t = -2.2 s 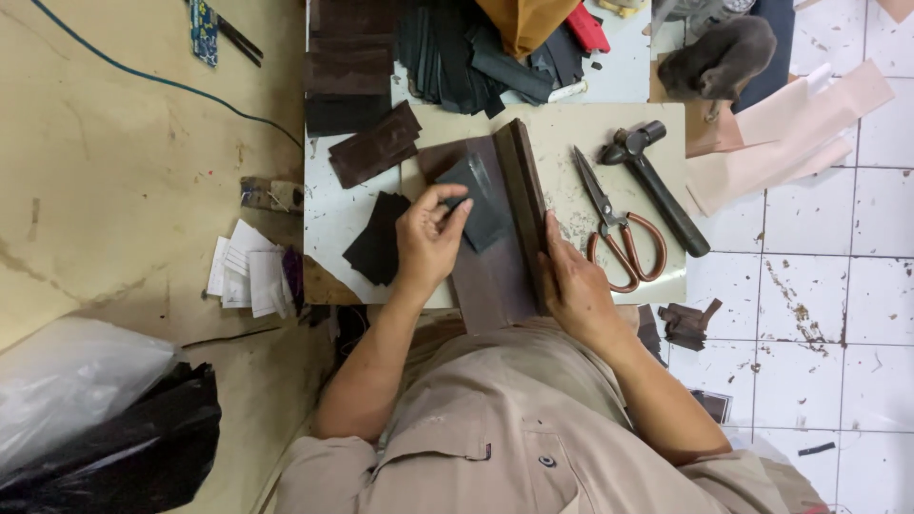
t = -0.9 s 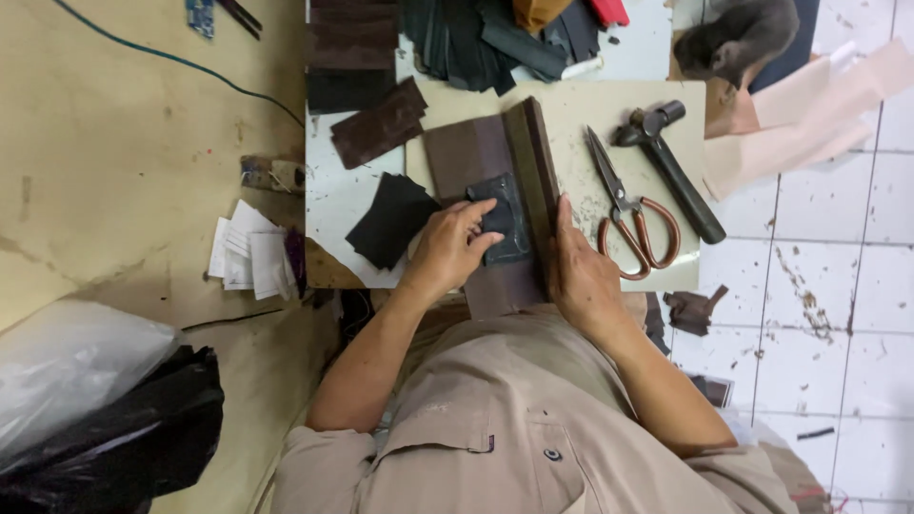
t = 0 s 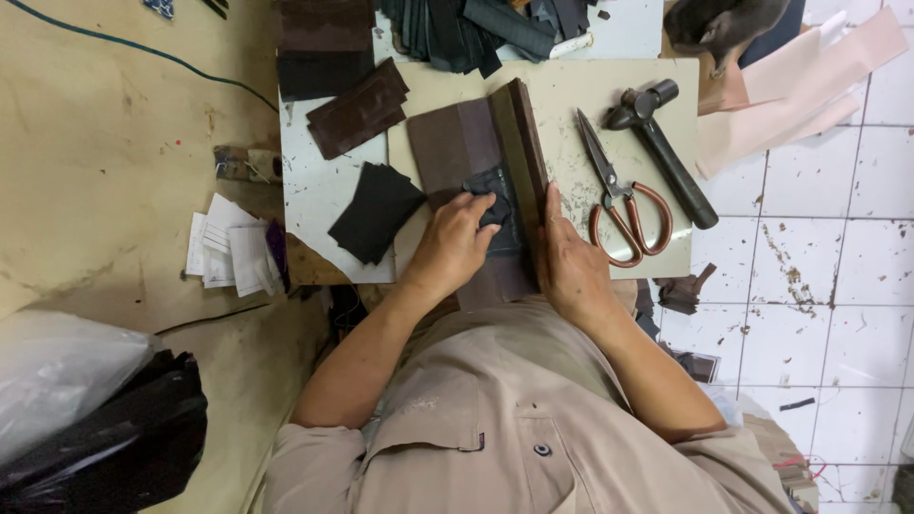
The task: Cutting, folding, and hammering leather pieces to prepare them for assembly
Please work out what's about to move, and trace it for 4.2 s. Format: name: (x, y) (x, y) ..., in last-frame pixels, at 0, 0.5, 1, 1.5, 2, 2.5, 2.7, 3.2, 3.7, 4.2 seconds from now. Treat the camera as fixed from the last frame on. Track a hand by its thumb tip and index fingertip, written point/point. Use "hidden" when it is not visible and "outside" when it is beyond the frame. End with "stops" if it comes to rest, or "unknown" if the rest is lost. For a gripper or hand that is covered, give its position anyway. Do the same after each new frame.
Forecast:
black rectangular leather piece: (496, 211) (496, 211) (488, 196) (488, 204) (487, 213) (487, 221) (482, 215) (529, 248) (554, 268) (557, 267)
long brown leather wallet: (488, 200) (485, 201) (479, 193) (468, 195) (474, 203) (481, 210) (477, 204) stops
scissors with copper-colored handles: (614, 190) (614, 190) (614, 190) (614, 190) (614, 190) (618, 197) (585, 191) (572, 193) stops
left hand: (494, 226)/(494, 195) (502, 229)/(500, 198) (494, 232)/(493, 212) (480, 239)/(492, 208) (474, 224)/(476, 173) (491, 215)/(473, 173) (482, 205)/(468, 180) (505, 232)/(498, 208) (589, 248)/(583, 238) (581, 251)/(582, 244)
right hand: (546, 243)/(555, 185) (536, 244)/(543, 180) (504, 275)/(514, 210) (462, 271)/(487, 228) (463, 276)/(470, 154) (608, 218)/(637, 179) (580, 209)/(590, 181) (564, 264)/(553, 275) (574, 266)/(569, 270) (583, 269)/(580, 268)

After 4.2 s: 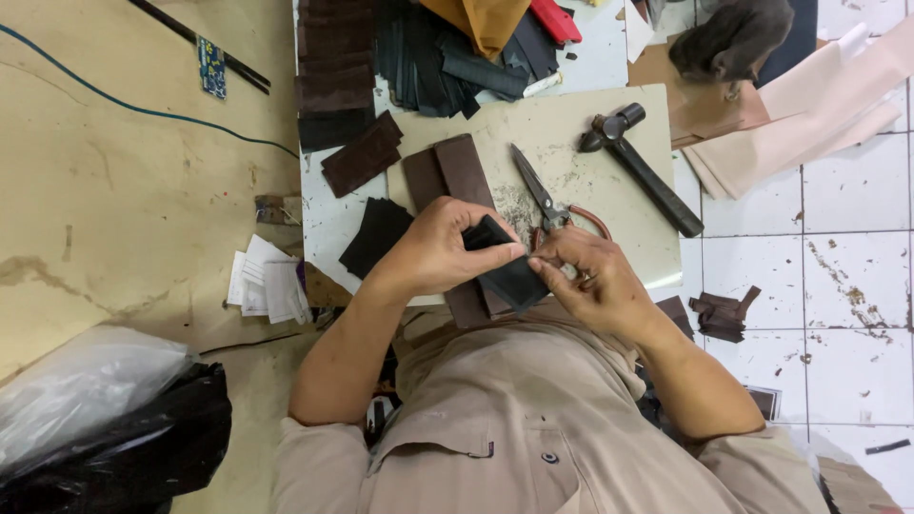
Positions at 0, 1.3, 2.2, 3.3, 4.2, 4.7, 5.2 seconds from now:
black rectangular leather piece: (506, 264) (618, 129) (603, 140) (607, 145) (608, 145) (604, 144) (611, 141)
black ball-peen hammer: (640, 168) (700, 140) (662, 156) (640, 191) (640, 190) (656, 160) (683, 135)
left hand: (520, 247)/(523, 242) (625, 161)/(621, 165) (631, 205)/(614, 165) (616, 232)/(599, 191) (607, 240)/(597, 198) (617, 225)/(606, 178) (631, 192)/(624, 154)
right hand: (532, 266)/(531, 266) (700, 140)/(700, 126) (661, 154)/(665, 135) (634, 187)/(637, 163) (632, 189)/(635, 165) (648, 157)/(654, 138) (674, 131)/(677, 117)

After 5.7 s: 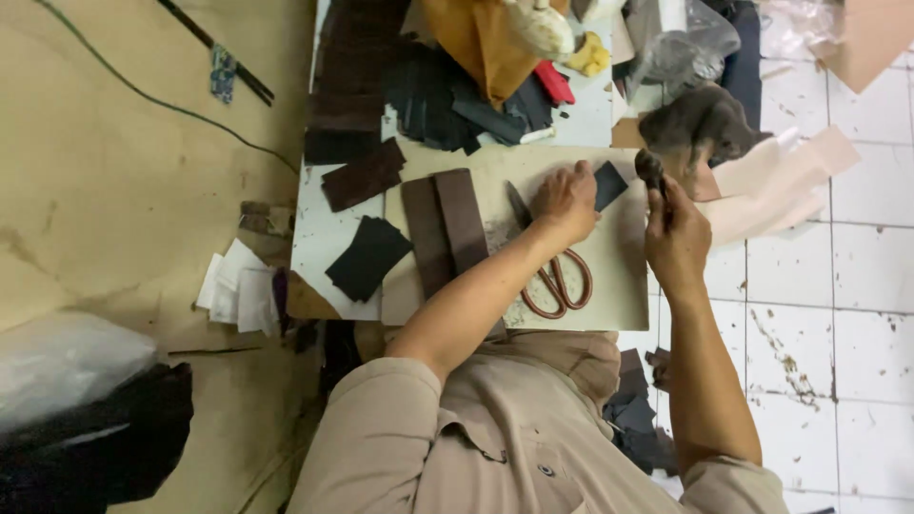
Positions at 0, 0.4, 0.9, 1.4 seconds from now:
black rectangular leather piece: (600, 190) (525, 183) (434, 238) (346, 178)
black ball-peen hammer: (658, 197) (628, 203) (612, 216) (612, 216)
left hand: (597, 215)/(584, 182) (521, 196)/(517, 190) (428, 241)/(431, 253) (346, 178)/(350, 180)
right hand: (654, 193)/(659, 175) (615, 204)/(625, 186) (571, 217)/(574, 225) (581, 223)/(579, 226)

